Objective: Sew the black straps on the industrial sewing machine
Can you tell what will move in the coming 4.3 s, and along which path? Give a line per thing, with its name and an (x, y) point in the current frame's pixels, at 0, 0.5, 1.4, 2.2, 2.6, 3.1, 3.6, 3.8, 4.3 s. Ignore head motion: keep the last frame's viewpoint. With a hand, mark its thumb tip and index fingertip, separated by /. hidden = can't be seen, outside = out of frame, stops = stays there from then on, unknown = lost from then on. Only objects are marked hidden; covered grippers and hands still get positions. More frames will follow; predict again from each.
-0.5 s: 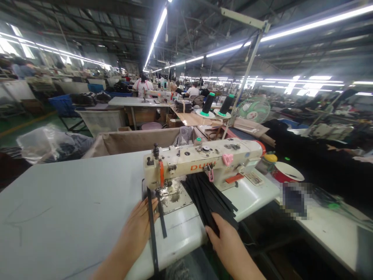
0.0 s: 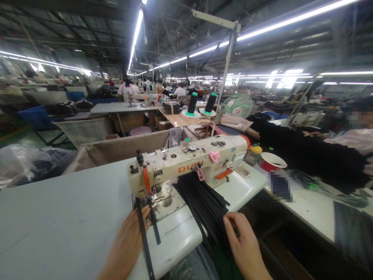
bundle of black straps: (204, 206) (204, 208) (203, 206) (198, 194) (197, 189) stops
left hand: (146, 224)/(149, 209) (135, 219)/(138, 211) (132, 218)/(132, 209) (187, 216)/(185, 200) (190, 207)/(187, 191) (144, 217)/(153, 210) (146, 210)/(152, 205) (148, 212)/(153, 205) (148, 215)/(153, 206)
right hand: (226, 219)/(224, 218) (228, 246)/(219, 261) (235, 222)/(235, 208) (201, 221)/(194, 208) (196, 210)/(194, 197) (194, 198)/(202, 184) (195, 198)/(195, 190) (195, 198)/(194, 196) (191, 194)/(190, 197)

